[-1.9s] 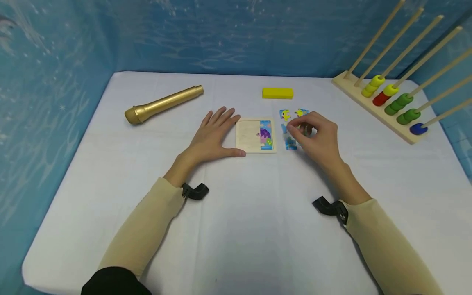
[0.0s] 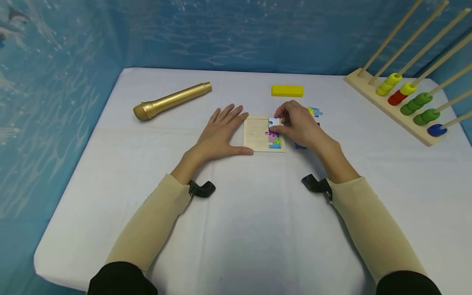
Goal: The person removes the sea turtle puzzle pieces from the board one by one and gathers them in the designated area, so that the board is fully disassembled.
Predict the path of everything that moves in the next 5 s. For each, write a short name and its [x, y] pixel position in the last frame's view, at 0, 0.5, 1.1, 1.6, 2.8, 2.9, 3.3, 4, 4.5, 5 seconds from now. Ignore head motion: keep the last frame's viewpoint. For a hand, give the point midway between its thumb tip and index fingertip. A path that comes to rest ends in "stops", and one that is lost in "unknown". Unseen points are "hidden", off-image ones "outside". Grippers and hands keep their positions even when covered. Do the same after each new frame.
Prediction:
blue and purple corner puzzle piece: [274, 122] [281, 114] [330, 106] [336, 112] stops
right hand: [281, 123] [291, 112] [341, 99] [347, 104] [302, 113] [297, 117] [287, 132] [286, 136] [287, 134] [290, 126]

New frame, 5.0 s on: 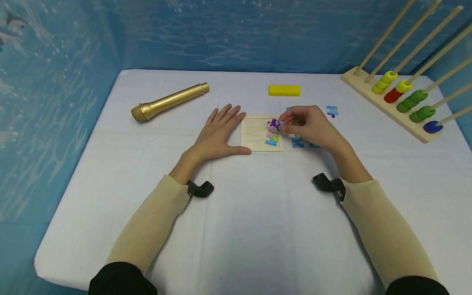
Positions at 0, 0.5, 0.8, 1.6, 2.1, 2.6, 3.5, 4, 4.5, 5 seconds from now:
purple and pink edge puzzle piece: [274, 125] [318, 114] [331, 120] [334, 127] stops
right hand: [287, 126] [329, 111] [343, 114] [349, 117] [319, 120] [289, 137] [280, 141] stops

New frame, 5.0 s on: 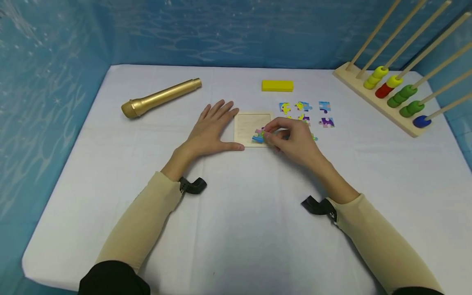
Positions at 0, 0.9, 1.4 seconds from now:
blue, pink and green corner puzzle piece: [259, 137] [332, 139] [331, 140]
right hand: [272, 134] [345, 133] [346, 131]

